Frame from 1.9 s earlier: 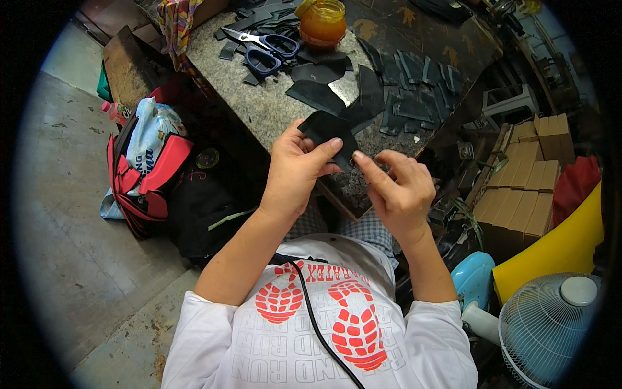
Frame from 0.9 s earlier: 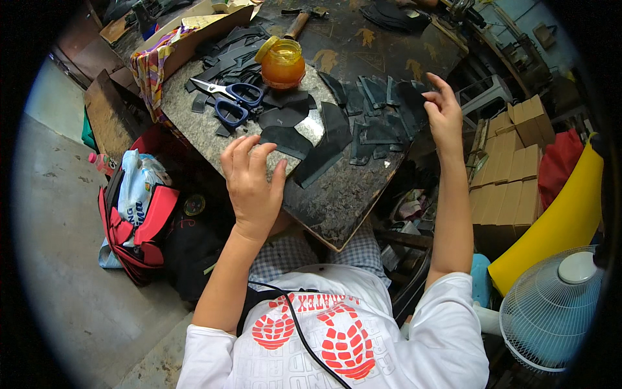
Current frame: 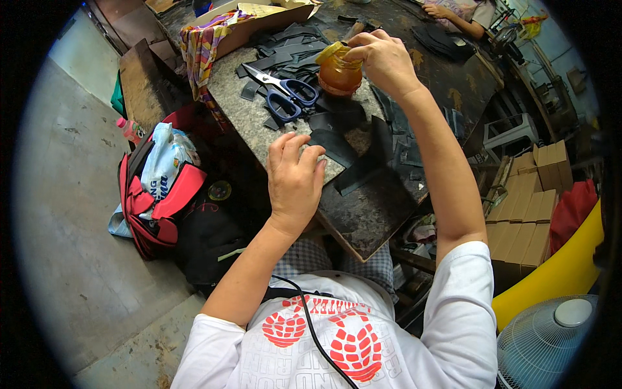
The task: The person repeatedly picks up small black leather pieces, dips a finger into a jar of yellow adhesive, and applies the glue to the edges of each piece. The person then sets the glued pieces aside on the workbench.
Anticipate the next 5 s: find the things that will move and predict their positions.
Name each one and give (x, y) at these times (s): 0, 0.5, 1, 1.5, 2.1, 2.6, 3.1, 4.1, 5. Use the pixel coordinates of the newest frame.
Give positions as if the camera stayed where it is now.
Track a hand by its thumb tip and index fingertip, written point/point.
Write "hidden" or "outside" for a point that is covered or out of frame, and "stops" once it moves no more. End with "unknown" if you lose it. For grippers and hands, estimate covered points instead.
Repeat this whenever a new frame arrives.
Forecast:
black leather piece: (359, 174) (359, 174) (374, 175) (344, 216) (338, 228) (335, 227) (348, 210) (336, 179) (437, 119)
left hand: (319, 163)/(320, 150) (321, 163)/(320, 148) (327, 180)/(325, 161) (344, 203)/(350, 193) (339, 219)/(352, 207) (335, 217)/(349, 209) (342, 198)/(346, 190) (342, 185)/(336, 172) (329, 166)/(332, 150)
right hand: (362, 52)/(347, 53) (404, 84)/(390, 68) (380, 179)/(381, 143) (367, 206)/(363, 181) (382, 204)/(371, 195) (377, 223)/(363, 219) (385, 215)/(379, 192) (367, 224)/(357, 200) (448, 118)/(456, 101)

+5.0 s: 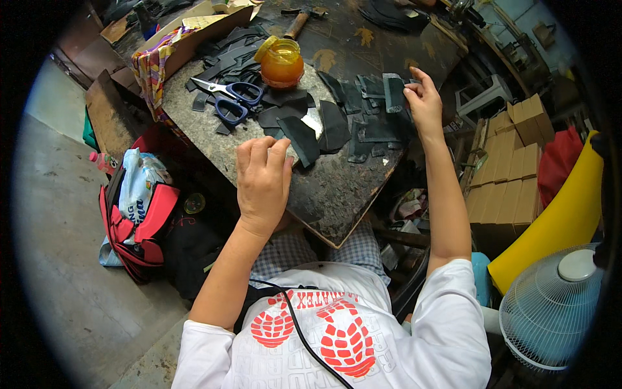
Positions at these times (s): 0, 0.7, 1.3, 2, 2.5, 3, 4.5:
black leather piece: (395, 92) (382, 92) (371, 91) stops
black leather piece: (301, 139) (301, 139) (301, 139) (297, 211) (295, 221) (288, 215) (277, 182)
left hand: (286, 159)/(283, 142) (275, 154)/(273, 131) (275, 154)/(276, 135) (302, 195)/(310, 185) (300, 200)/(305, 195) (287, 195)/(292, 188) (282, 179)/(276, 165)
right hand: (405, 89)/(411, 70) (308, 42)/(290, 45) (321, 142)/(298, 106) (326, 193)/(320, 158) (324, 199)/(306, 189) (337, 208)/(321, 197) (330, 221)/(313, 204)

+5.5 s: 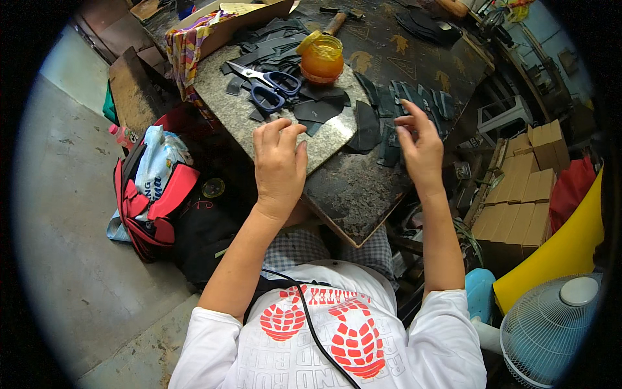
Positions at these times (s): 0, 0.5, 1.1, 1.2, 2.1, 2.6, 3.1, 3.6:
black leather piece: (366, 125) (368, 120) (352, 179) (334, 182) (322, 215) (319, 212) (300, 193) (292, 189)
left hand: (302, 145)/(301, 128) (301, 146)/(302, 131) (342, 189)/(348, 168) (337, 192)/(333, 179) (326, 206)/(333, 198) (323, 204)/(329, 196) (299, 181)/(303, 175) (294, 189)/(291, 166)
right hand: (399, 129)/(405, 101) (359, 132)/(381, 90) (361, 176)/(380, 121) (358, 179)/(380, 124) (357, 202)/(343, 189) (369, 207)/(355, 203) (368, 172)/(347, 166) (351, 40)/(333, 39)

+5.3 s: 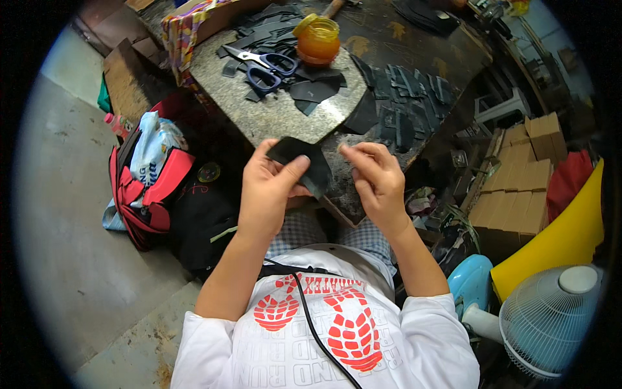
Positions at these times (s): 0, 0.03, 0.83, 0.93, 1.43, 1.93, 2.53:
black leather piece: (304, 163) (312, 167) (409, 133) (409, 133) (409, 133) hidden hidden
black leather piece: (314, 90) (314, 90) (323, 85) (321, 89) (316, 87) (323, 109) (329, 159)
left hand: (307, 155)/(300, 144) (315, 161)/(307, 150) (319, 111)/(316, 84) (321, 115)/(318, 86) (308, 105)/(306, 100) (299, 114)/(302, 109) (326, 165)/(333, 141)
right hand: (348, 177)/(339, 143) (349, 177)/(348, 139) (407, 96)/(401, 72) (388, 69)/(375, 51) (355, 20)/(335, 17) (349, 110)/(366, 61) (346, 161)/(362, 93)

